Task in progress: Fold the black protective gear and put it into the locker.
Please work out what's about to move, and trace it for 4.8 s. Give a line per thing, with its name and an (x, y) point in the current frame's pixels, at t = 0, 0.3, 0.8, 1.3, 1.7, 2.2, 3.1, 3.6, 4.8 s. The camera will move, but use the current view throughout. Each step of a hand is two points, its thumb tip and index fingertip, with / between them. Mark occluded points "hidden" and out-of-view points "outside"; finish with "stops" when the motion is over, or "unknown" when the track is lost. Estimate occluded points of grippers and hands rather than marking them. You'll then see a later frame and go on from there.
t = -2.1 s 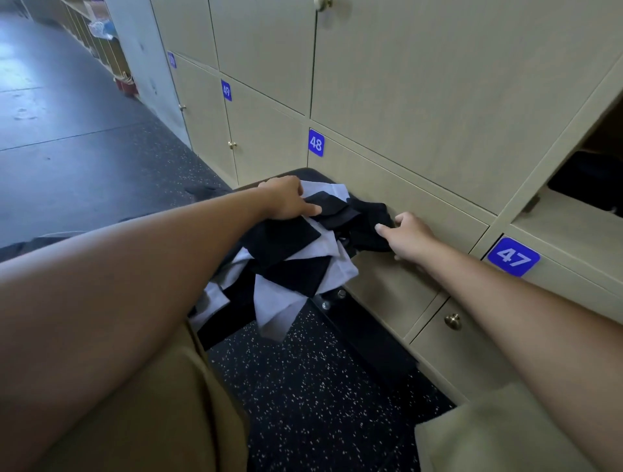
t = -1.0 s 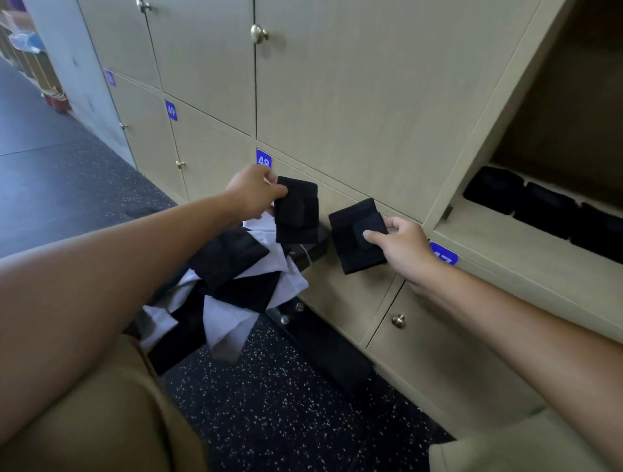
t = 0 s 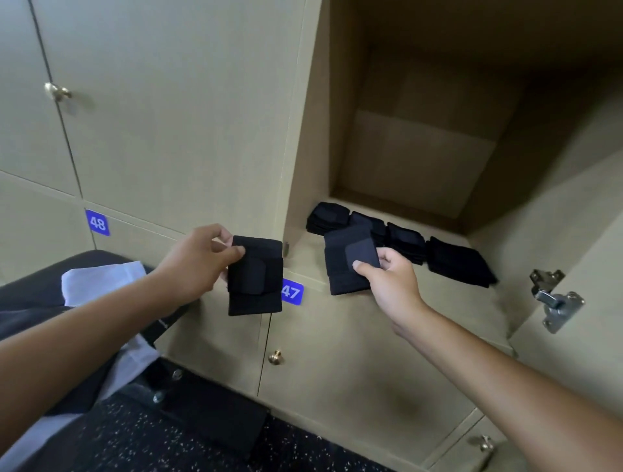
black wrist wrap: (350, 259) (357, 255) (350, 217) (340, 205) (335, 208) stops
black wrist wrap: (255, 275) (269, 274) (271, 273) (264, 273) (261, 272) (254, 271) (276, 282) (300, 267) (376, 213)
left hand: (241, 246)/(227, 254) (256, 245)/(243, 253) (263, 247)/(251, 256) (259, 251)/(247, 259) (257, 251)/(245, 259) (250, 247)/(238, 255) (273, 253)/(261, 263) (274, 267)/(269, 265) (287, 277)/(287, 284)
right hand: (354, 263)/(360, 256) (363, 253)/(388, 240) (366, 216)/(363, 202) (352, 206)/(347, 196) (347, 210)/(345, 202) (344, 204)/(347, 203) (289, 269)/(292, 262) (313, 267)/(317, 261) (392, 218)/(385, 203)

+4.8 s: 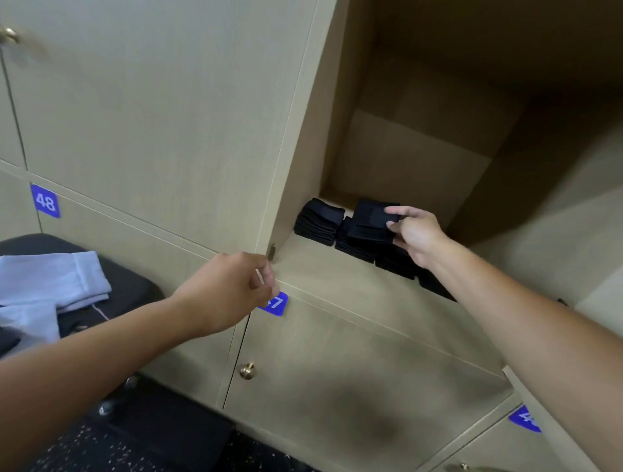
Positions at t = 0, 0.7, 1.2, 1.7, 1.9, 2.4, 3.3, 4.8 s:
black wrist wrap: (374, 221) (361, 223) (355, 224) (362, 225) stops
black protective sleeve: hidden hidden hidden hidden hidden outside outside (201, 287)
left hand: (271, 286)/(271, 294) (270, 291)/(265, 296) (256, 298)/(248, 302) (205, 297)/(194, 298) (151, 290)/(139, 292) outside outside (171, 243)/(164, 223)
right hand: (389, 227)/(382, 210) (373, 226)/(372, 219) (361, 225)/(362, 222) (274, 278)/(269, 277) (226, 300)/(223, 296) (91, 317)/(94, 304) outside (246, 258)/(257, 234)

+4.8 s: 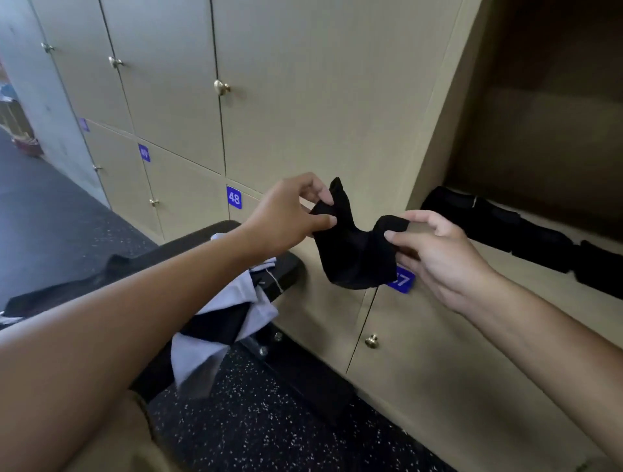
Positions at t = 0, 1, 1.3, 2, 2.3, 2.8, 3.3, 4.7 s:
black protective sleeve: (356, 253) (477, 257) (481, 246) (485, 251) (504, 259) outside outside (609, 260)
left hand: (332, 221)/(327, 207) (466, 228)/(458, 229) (461, 204)/(429, 198) (455, 247)/(453, 215) (468, 272)/(474, 226) (472, 274)/(469, 262) (477, 284)/(475, 273) (436, 276)/(435, 266)
right hand: (387, 235)/(395, 216) (473, 237)/(485, 216) (493, 233)/(497, 210) (495, 243)/(492, 235) (514, 267)/(506, 244) outside outside (594, 229)/(601, 243)

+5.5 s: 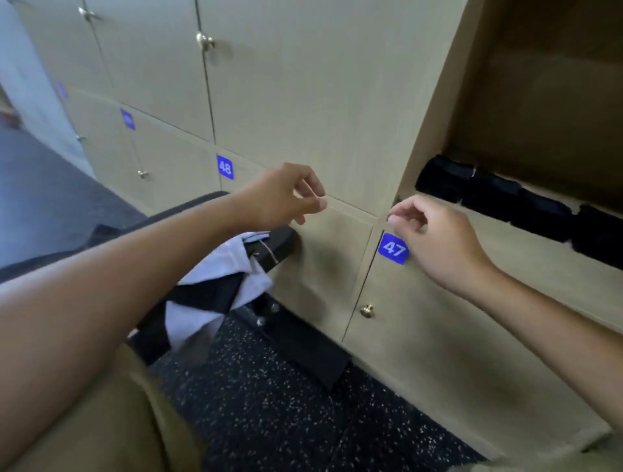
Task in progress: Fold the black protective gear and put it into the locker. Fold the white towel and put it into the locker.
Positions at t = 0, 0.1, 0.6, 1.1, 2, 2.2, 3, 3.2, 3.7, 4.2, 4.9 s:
white towel: (220, 263) (220, 263) (220, 263) (213, 258) (276, 218) (282, 216) (327, 215) (334, 210) (343, 247) (366, 252) (430, 262)
left hand: (325, 201)/(319, 197) (305, 197)/(298, 193) (225, 253)/(217, 231) (210, 234)/(207, 233) (230, 242)/(224, 235) (235, 230)/(227, 226) (269, 199)/(251, 201) (264, 192)/(256, 194) (301, 214)/(308, 212) (377, 211)/(370, 199) (433, 217)/(417, 214)
right hand: (395, 217)/(392, 220) (377, 226)/(374, 226) (305, 245)/(305, 240) (260, 241)/(262, 231) (318, 174)/(315, 181) (329, 177)/(329, 186) (405, 210)/(394, 212) (415, 201)/(403, 203) (421, 178)/(397, 186) (385, 194)/(367, 193) (428, 211)/(412, 215)

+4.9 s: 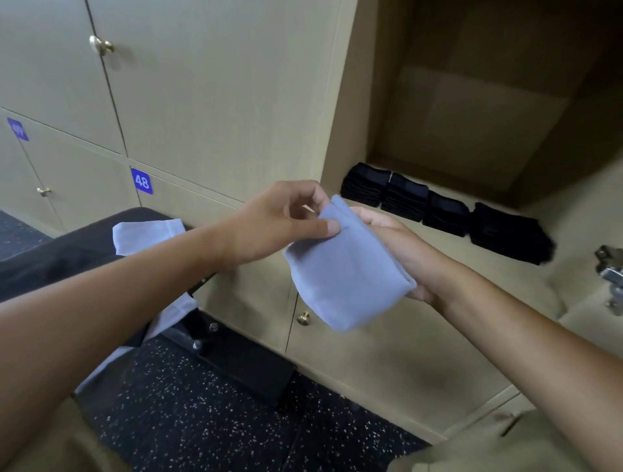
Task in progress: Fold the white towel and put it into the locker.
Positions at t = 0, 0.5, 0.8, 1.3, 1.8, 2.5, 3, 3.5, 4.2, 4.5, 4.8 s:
white towel: (348, 267) (342, 234) (362, 228) (399, 238) (455, 258) (473, 263) (480, 268) stops
left hand: (339, 225)/(325, 223) (324, 192)/(308, 199) (349, 213)/(321, 189) (381, 239)/(375, 227) (382, 257)/(380, 251) (374, 259)/(370, 257) (364, 255)/(358, 253) (322, 251)/(319, 248) (174, 222)/(169, 222) (129, 248)/(124, 240) (133, 271)/(118, 247)
right hand: (337, 219)/(326, 223) (366, 227)/(360, 215) (386, 223)/(390, 211) (412, 256)/(411, 228) (484, 264)/(487, 248) (422, 255)/(438, 236) (437, 260)/(448, 242) (432, 240)/(439, 230) (288, 248)/(288, 249) (234, 258)/(235, 254) (196, 262)/(198, 258)

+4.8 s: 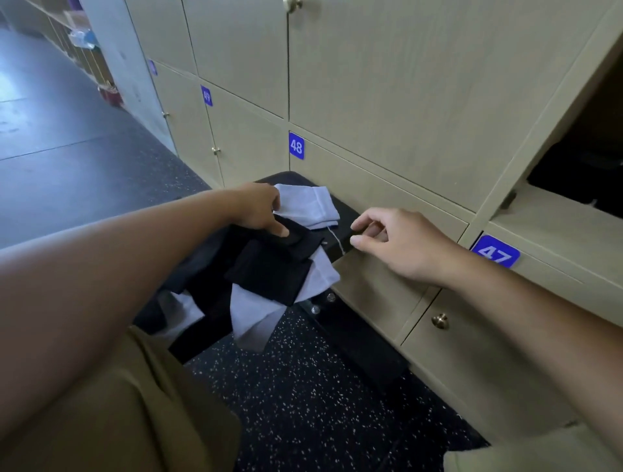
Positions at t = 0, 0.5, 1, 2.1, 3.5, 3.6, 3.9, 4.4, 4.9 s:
black wrist wrap: (294, 238) (282, 234) (285, 190) (390, 201) (503, 214) (514, 213) (543, 219) (575, 236) (575, 234)
black wrist wrap: (270, 272) (266, 277) (269, 267) (482, 220) (587, 224) (603, 225) outside outside outside
left hand: (287, 232)/(275, 207) (281, 227)/(265, 224) (272, 166)/(262, 162) (381, 169)/(365, 173) (564, 209)/(537, 194) (573, 208)/(545, 198) (593, 216)/(569, 207) (584, 230)/(562, 212) (583, 226)/(565, 206)
right hand: (353, 236)/(352, 231) (287, 275)/(306, 272) (284, 261)/(289, 246) (512, 218)/(525, 194) (602, 225)/outside (607, 226)/outside outside outside outside

